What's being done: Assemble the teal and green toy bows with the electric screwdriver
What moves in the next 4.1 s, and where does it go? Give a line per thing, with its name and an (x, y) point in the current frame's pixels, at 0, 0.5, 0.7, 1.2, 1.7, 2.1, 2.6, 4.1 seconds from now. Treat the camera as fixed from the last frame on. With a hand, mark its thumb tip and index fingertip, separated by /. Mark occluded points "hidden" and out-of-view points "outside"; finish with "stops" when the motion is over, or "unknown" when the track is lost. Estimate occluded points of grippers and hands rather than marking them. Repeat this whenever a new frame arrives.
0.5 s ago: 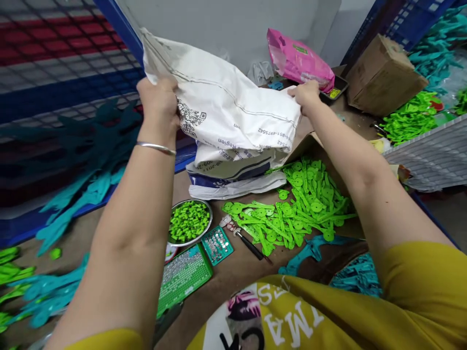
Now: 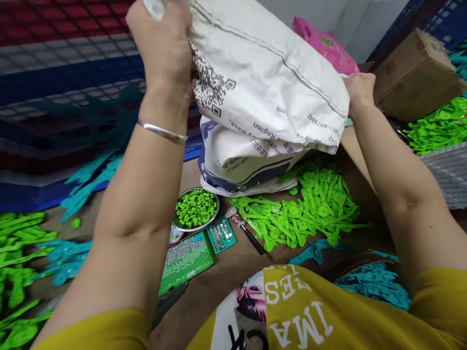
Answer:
white woven sack with blue print: (259, 107) (265, 116) (263, 118) (262, 122) (267, 124) (259, 134) (247, 139) (247, 139)
bunch of teal plastic bow pieces: (91, 183) (91, 183) (91, 183) (91, 183) (91, 183) (91, 183) (100, 177) (145, 188)
bunch of clear plastic parts: hidden hidden hidden (257, 174) (247, 183) (240, 190) stops
left hand: outside (229, 161)/(224, 159) (224, 142)/(227, 143) (253, 158)/(254, 152) unknown

